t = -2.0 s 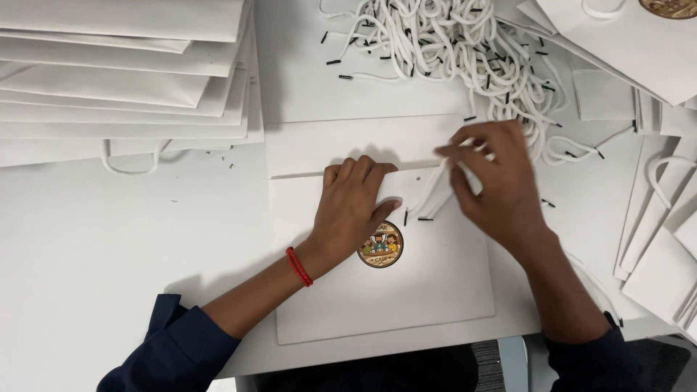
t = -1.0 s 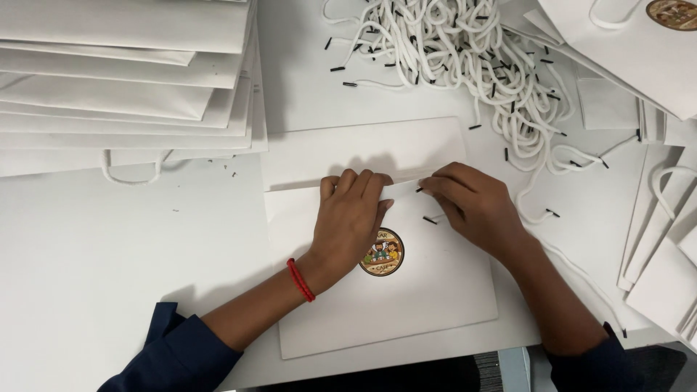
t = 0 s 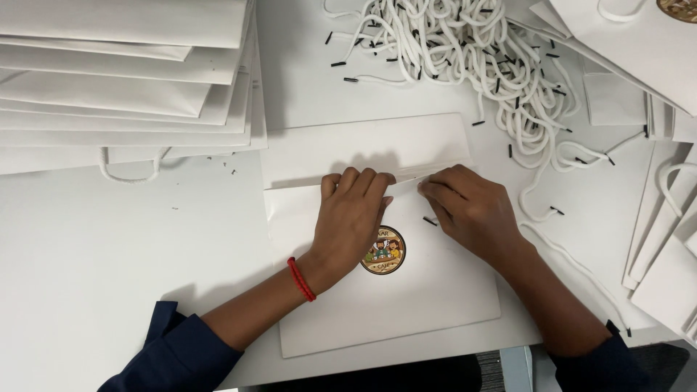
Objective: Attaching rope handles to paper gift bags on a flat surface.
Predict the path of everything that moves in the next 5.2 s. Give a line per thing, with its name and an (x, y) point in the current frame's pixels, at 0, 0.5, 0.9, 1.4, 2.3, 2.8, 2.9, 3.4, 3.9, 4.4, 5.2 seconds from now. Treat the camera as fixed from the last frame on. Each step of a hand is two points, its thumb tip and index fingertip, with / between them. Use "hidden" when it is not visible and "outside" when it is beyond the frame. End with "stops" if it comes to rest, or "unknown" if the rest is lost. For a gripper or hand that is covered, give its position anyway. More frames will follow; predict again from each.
white rope handle with black tips: (438, 223) (441, 223) (445, 221) (446, 222) (427, 295) (467, 254) (471, 220) (398, 223) (425, 199) (429, 202) (395, 253)
left hand: (390, 199)/(389, 184) (387, 212)/(403, 199) (384, 210)/(401, 194) (379, 211)/(400, 191) (388, 203)/(408, 183) (399, 286)/(411, 268) (383, 277)/(398, 247) (348, 208)/(335, 169) (339, 196)/(339, 184) (334, 197)/(342, 187) (349, 207)/(347, 203)
right hand: (431, 195)/(428, 189) (424, 205)/(431, 191) (425, 199)/(421, 185) (434, 194)/(431, 173) (432, 252)/(434, 242) (553, 227)/(557, 221) (567, 196)/(575, 195) (360, 205)/(369, 196) (356, 195)/(354, 196) (355, 205)/(346, 197) (376, 201)/(359, 199)

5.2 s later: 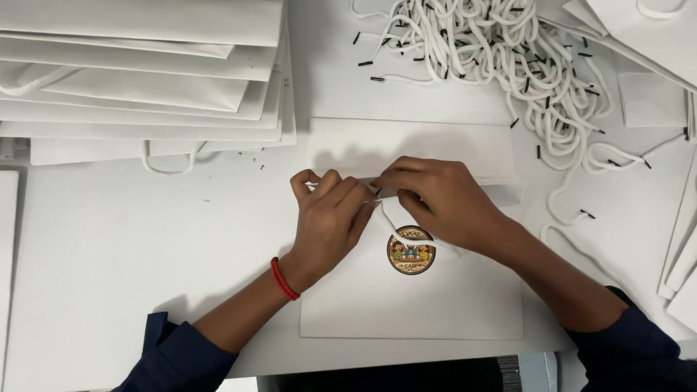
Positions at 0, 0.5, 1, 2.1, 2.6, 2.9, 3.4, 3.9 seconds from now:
white paper gift bag with round logo: (412, 231) (413, 233) (416, 233) (432, 166) (425, 215) (413, 229) (410, 223) (407, 218)
white rope handle with black tips: (419, 242) (420, 246) (463, 223) (364, 145) stops
white rope handle with black tips: (590, 258) (590, 258) (590, 258) (590, 258) (590, 258) (590, 258) (562, 249) (546, 224)
left hand: (373, 201)/(370, 197) (374, 197)/(370, 198) (370, 188)/(369, 183) (463, 321)/(466, 286) (420, 297)/(438, 262) (423, 265)/(430, 249) (438, 195)/(426, 194) (447, 193)/(420, 184)
right hand: (399, 195)/(382, 192) (400, 183)/(398, 177) (376, 238)/(388, 241) (503, 223)/(504, 180) (508, 279)/(481, 237) (521, 274)/(494, 224) (554, 257)/(547, 244) (562, 232)/(541, 214)

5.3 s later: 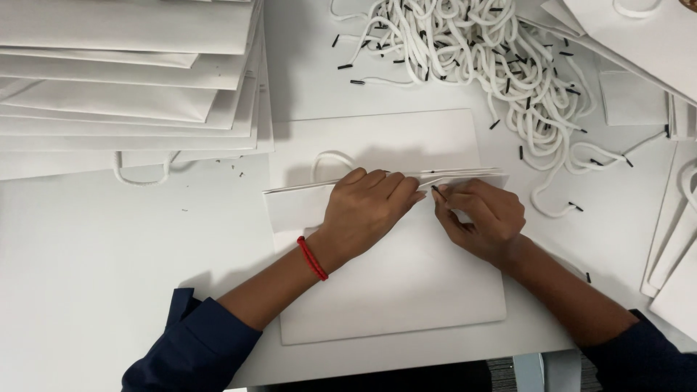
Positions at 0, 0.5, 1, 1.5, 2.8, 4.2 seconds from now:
white rope handle with black tips: (561, 258) (562, 254) (568, 256) (559, 258) (428, 312) (446, 233)
left hand: (421, 194)/(401, 193) (416, 195)/(419, 198) (420, 196)/(415, 201) (417, 195)/(417, 193) (338, 290)/(351, 264) (343, 210)/(356, 205)
right hand: (435, 193)/(452, 202) (440, 197)/(438, 190) (441, 202)/(442, 186) (438, 205)/(448, 202) (528, 293)/(502, 283) (356, 221)/(365, 228)

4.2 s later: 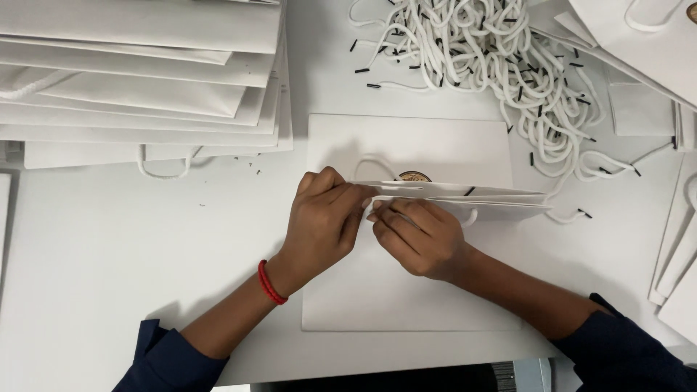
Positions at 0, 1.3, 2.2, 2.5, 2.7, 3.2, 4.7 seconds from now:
white paper gift bag with round logo: (412, 220) (414, 214) (422, 210) (419, 212) (425, 215) (458, 214) hidden
white rope handle with black tips: (468, 220) (422, 247) (418, 274) (409, 315) (409, 315) (409, 315) hidden
left hand: (361, 203)/(374, 197) (379, 215)/(374, 215) (371, 223)/(379, 201) (320, 222)/(312, 194) (329, 249)/(330, 216) (322, 273)/(316, 255) (22, 302)/(12, 252)
right hand: (374, 213)/(383, 220) (392, 212)/(398, 203) (386, 305)/(366, 284) (521, 239)/(528, 220) (513, 245)/(530, 239) (575, 269)/(608, 238) (373, 221)/(366, 212)

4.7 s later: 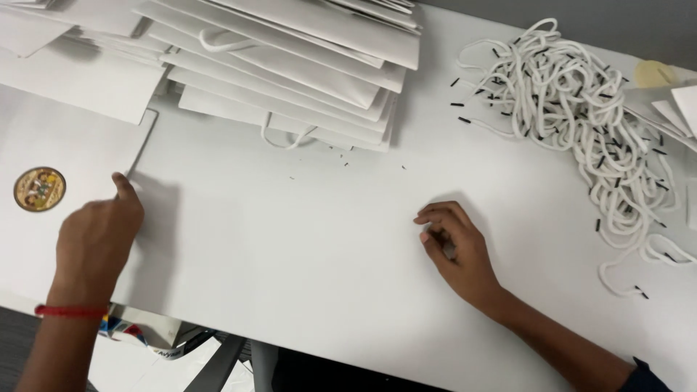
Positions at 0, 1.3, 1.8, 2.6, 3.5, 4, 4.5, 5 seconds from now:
white paper gift bag with round logo: (49, 185) (453, 236) stops
white rope handle with black tips: hidden hidden hidden (560, 244) (514, 239) (535, 280) (500, 215) (503, 223)
left hand: (111, 214)/(119, 171) (409, 338)/(429, 316) (501, 252)/(523, 206) (495, 222)/(489, 201) (491, 214)/(494, 201) (488, 214)/(490, 202) (484, 211)/(491, 204) (485, 212)/(495, 208)
right hand: (424, 234)/(420, 224) (491, 312)/(498, 291) (598, 209)/(616, 189) (579, 250)/(577, 251) (504, 242)/(500, 231) (514, 218)/(511, 206) (500, 219)/(505, 213) (507, 218)/(507, 216)

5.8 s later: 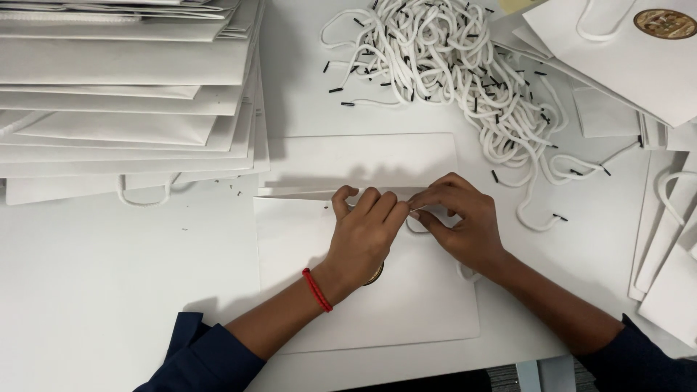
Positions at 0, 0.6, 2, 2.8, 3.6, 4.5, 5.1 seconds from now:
white paper gift bag with round logo: (366, 242) (367, 243) (366, 245) (366, 245) (357, 248) (362, 250) (359, 255)
white rope handle with black tips: (463, 270) (464, 274) (441, 224) (443, 239) (395, 206) (398, 252) (397, 245)
left hand: (379, 219)/(401, 213) (392, 208)/(399, 201) (423, 247)/(427, 220) (348, 238)/(363, 203) (316, 216)/(310, 199) (319, 218)/(316, 209) (320, 219)/(318, 216)
right hand: (417, 214)/(413, 205) (412, 210)/(428, 209) (432, 231)/(435, 219) (471, 166)/(458, 166) (324, 215)/(324, 211) (318, 207)/(318, 195) (328, 210)/(331, 207)

